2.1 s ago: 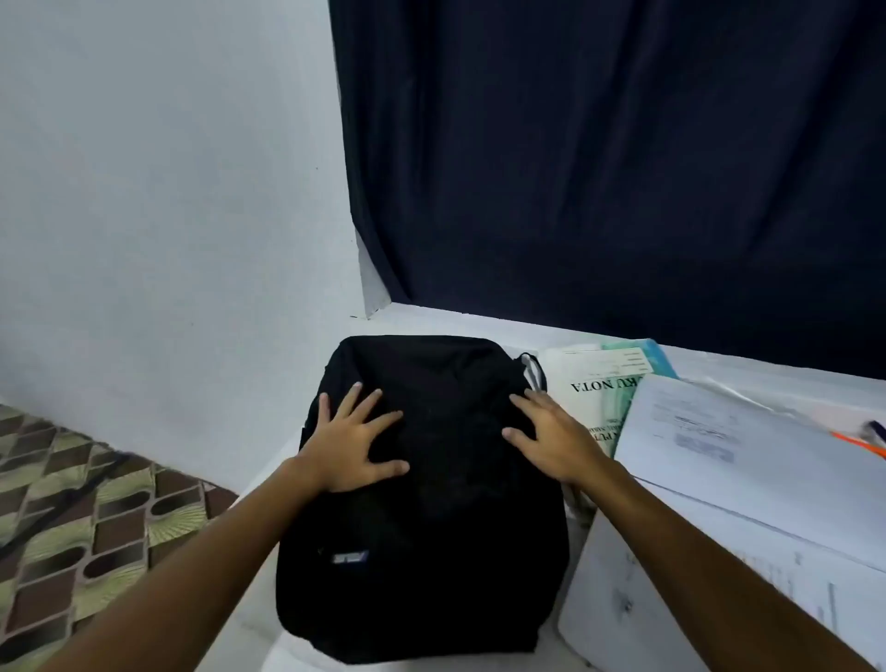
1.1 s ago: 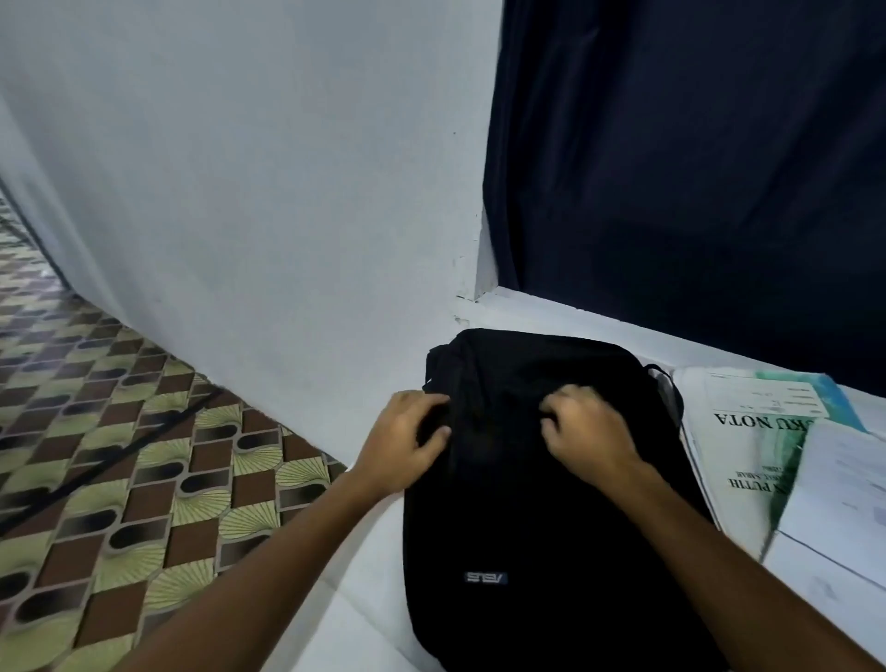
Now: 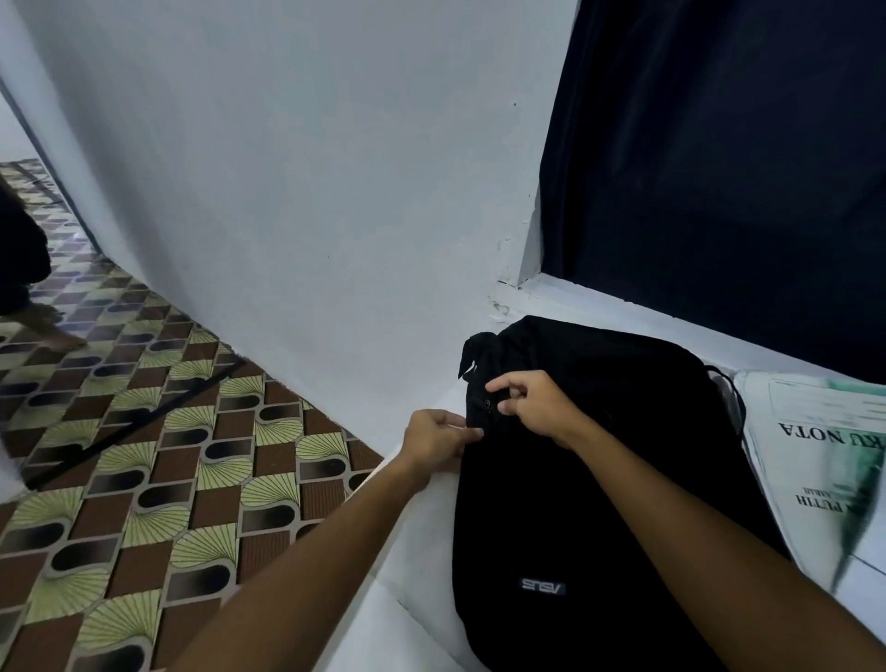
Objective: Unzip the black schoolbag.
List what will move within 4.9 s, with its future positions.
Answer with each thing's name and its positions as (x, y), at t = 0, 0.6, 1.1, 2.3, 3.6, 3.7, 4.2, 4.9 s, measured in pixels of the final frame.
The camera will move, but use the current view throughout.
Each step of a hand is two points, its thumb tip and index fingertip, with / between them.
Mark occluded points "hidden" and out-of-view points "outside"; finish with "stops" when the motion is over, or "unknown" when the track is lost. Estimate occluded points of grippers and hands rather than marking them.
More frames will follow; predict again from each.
black schoolbag: (609, 492) (617, 503) (610, 518) (646, 539) (634, 538) (629, 529) (608, 531) (619, 543)
left hand: (479, 434)/(468, 433) (464, 434)/(478, 426) (486, 401)/(471, 416) (462, 566)/(459, 553) (710, 641)/(642, 619) (690, 622)/(649, 612) outside/(675, 668) (469, 610)/(462, 462)
right hand: (504, 409)/(488, 393) (480, 390)/(486, 394) (482, 431)/(484, 427) outside (811, 656)/outside (807, 610)/(821, 633) (750, 468)/(748, 466) (493, 526)/(475, 516)

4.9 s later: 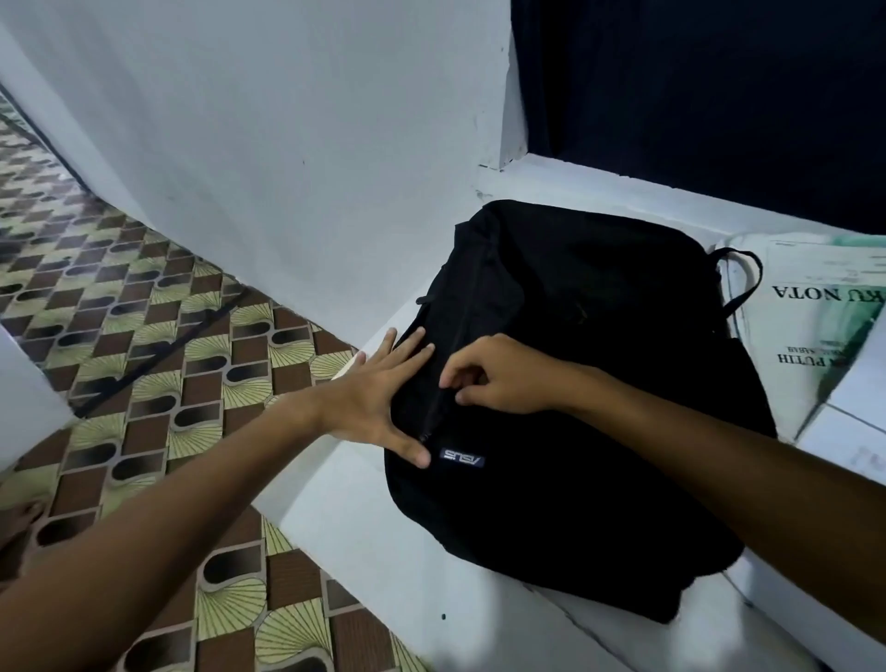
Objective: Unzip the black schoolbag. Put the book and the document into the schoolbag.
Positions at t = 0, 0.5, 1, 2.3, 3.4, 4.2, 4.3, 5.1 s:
black schoolbag: (581, 402) (581, 402) (574, 404) (576, 410) (599, 433) (578, 343) (575, 344) (561, 345)
left hand: (430, 464)/(434, 344) (433, 484)/(434, 353) (429, 485)/(433, 353) (476, 490)/(506, 442) (523, 379)/(619, 218) (564, 231)/(561, 182) (571, 277)/(573, 227) (882, 361)/(865, 322)
right hand: (460, 396)/(443, 389) (429, 444)/(434, 433) (477, 314)/(488, 308) (703, 550)/(674, 519) (705, 416)/(695, 264) (657, 258)/(662, 197) (649, 258)/(635, 220) outside

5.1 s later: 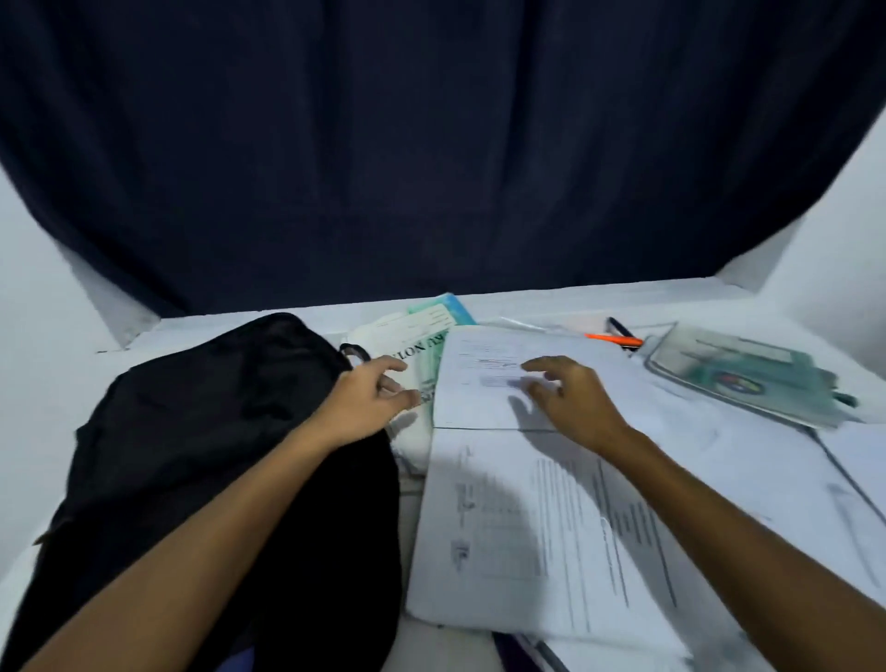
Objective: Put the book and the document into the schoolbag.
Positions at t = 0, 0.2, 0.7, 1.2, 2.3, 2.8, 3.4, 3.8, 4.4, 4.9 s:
teal and white notebook: (540, 464) (543, 461) (536, 468) (530, 466) (530, 523) (552, 583) (562, 578) stops
teal and white notebook: (408, 358) (408, 358) (408, 358) (408, 358) (408, 358) (408, 358) (436, 380) (444, 385) (469, 388) (567, 388)
left hand: (418, 397)/(407, 373) (446, 367)/(428, 368) (442, 360)/(445, 372) (379, 332)/(443, 372) (531, 557)/(538, 453) (565, 640)/(551, 514) (420, 452)/(398, 375) (418, 466)/(424, 400) (439, 455)/(445, 394) (534, 406)/(532, 321)
right hand: (527, 385)/(522, 369) (645, 377)/(630, 370) (649, 368)/(648, 367) (725, 334)/(663, 376) (569, 536)/(549, 460) (601, 617)/(569, 533) (499, 369)/(497, 346) (492, 378)/(482, 365) (525, 390)/(506, 358) (703, 390)/(630, 344)

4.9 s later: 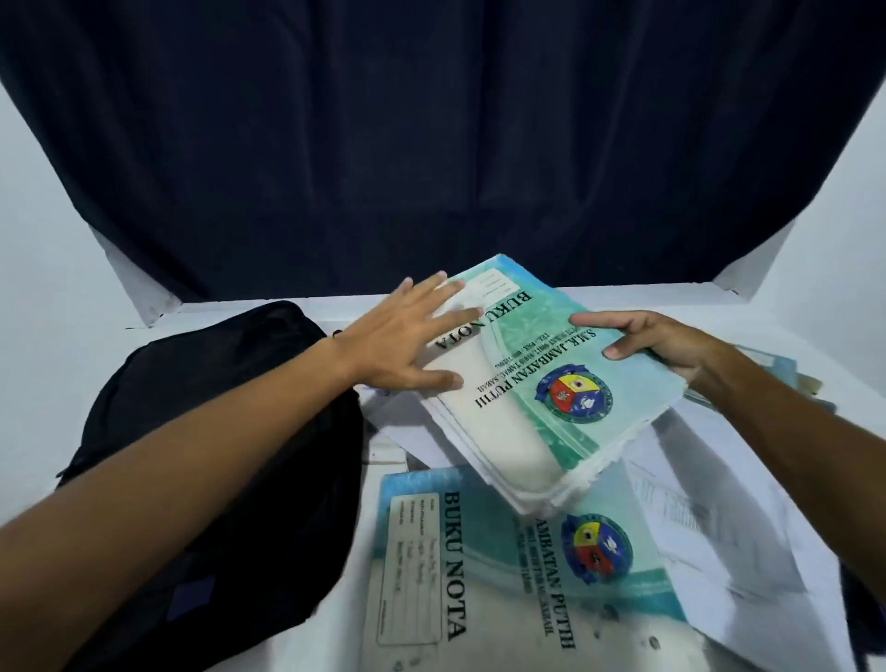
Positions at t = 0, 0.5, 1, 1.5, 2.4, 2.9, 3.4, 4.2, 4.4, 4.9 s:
teal and white notebook: (533, 377) (528, 550) (511, 552) (479, 536) (479, 536) (479, 536) (479, 536) (479, 536) (479, 536) hidden
teal and white notebook: (761, 369) (761, 369) (761, 369) (761, 369) (726, 377) (660, 358) (528, 509) (518, 542) (504, 547) (457, 502)
left hand: (464, 377)/(478, 305) (477, 611)/(496, 503) (487, 600)/(488, 503) (650, 362)/(636, 338) (697, 363)/(655, 341) (618, 370)/(596, 320) (492, 604)/(447, 501) (504, 612)/(475, 520) (511, 615)/(479, 525) (874, 571)/(844, 523)
right hand: (616, 369)/(569, 329) (586, 475)/(535, 477) (540, 504)/(526, 468) (849, 393)/(838, 376) (797, 380)/(790, 362) (727, 361)/(721, 328) (593, 492)/(566, 447) (518, 478)/(478, 461) (515, 482)/(498, 473) outside

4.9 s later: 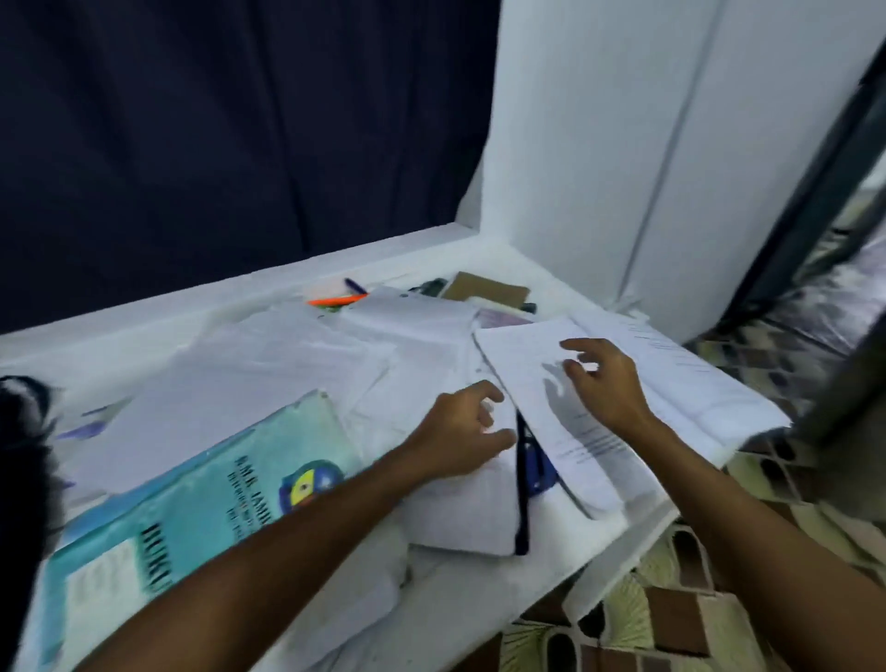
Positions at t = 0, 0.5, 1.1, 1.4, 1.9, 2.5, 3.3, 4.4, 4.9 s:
teal and white notebook: (616, 395) (626, 390) (661, 368) (609, 402) (598, 407) (600, 376) (245, 520) (227, 581) (229, 582)
left hand: (515, 435)/(501, 404) (585, 385)/(525, 358) (539, 361)/(524, 363) (509, 348)/(530, 359) (560, 403)/(533, 383) (538, 389)/(505, 349) (96, 597)/(20, 532) (146, 634)/(130, 551) (156, 634)/(143, 559)
right hand: (567, 364)/(560, 348) (770, 372)/(768, 381) (862, 316)/(764, 299) (644, 351)/(630, 366) (629, 399)/(616, 369) (651, 371)/(634, 336) (270, 435)/(209, 443) (199, 507)/(201, 450) (208, 496)/(217, 458)

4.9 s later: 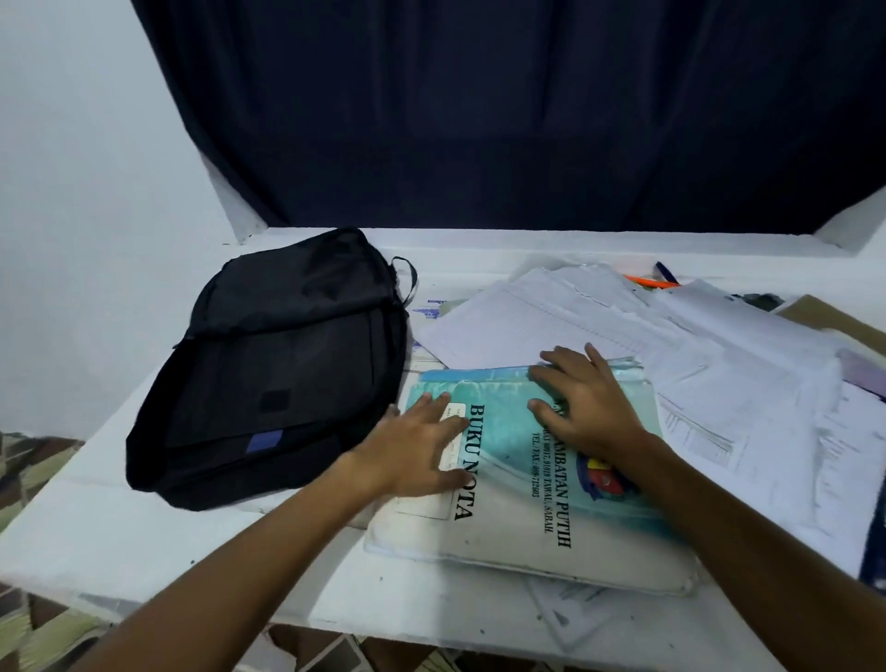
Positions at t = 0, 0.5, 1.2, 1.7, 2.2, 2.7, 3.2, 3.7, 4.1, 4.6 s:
teal and white notebook: (526, 474) (524, 468) (532, 467) (496, 365) (461, 369) (469, 359) (480, 370) (491, 371) (495, 379) (493, 364)
left hand: (471, 477)/(464, 420) (568, 422)/(562, 375) (554, 400)/(587, 301) (434, 313)/(360, 238) (399, 360)/(338, 270) (423, 369)/(360, 268) (428, 380)/(363, 274) (437, 379)/(377, 299) (436, 393)/(387, 303) (435, 401)/(385, 297)
right hand: (531, 401)/(532, 375) (617, 451)/(671, 397) (688, 393)/(712, 365) (587, 346)/(705, 280) (538, 349)/(563, 277) (530, 370)/(554, 293) (565, 375)/(595, 298) (542, 394)/(598, 318) (546, 403)/(595, 333) (548, 406)/(581, 333)

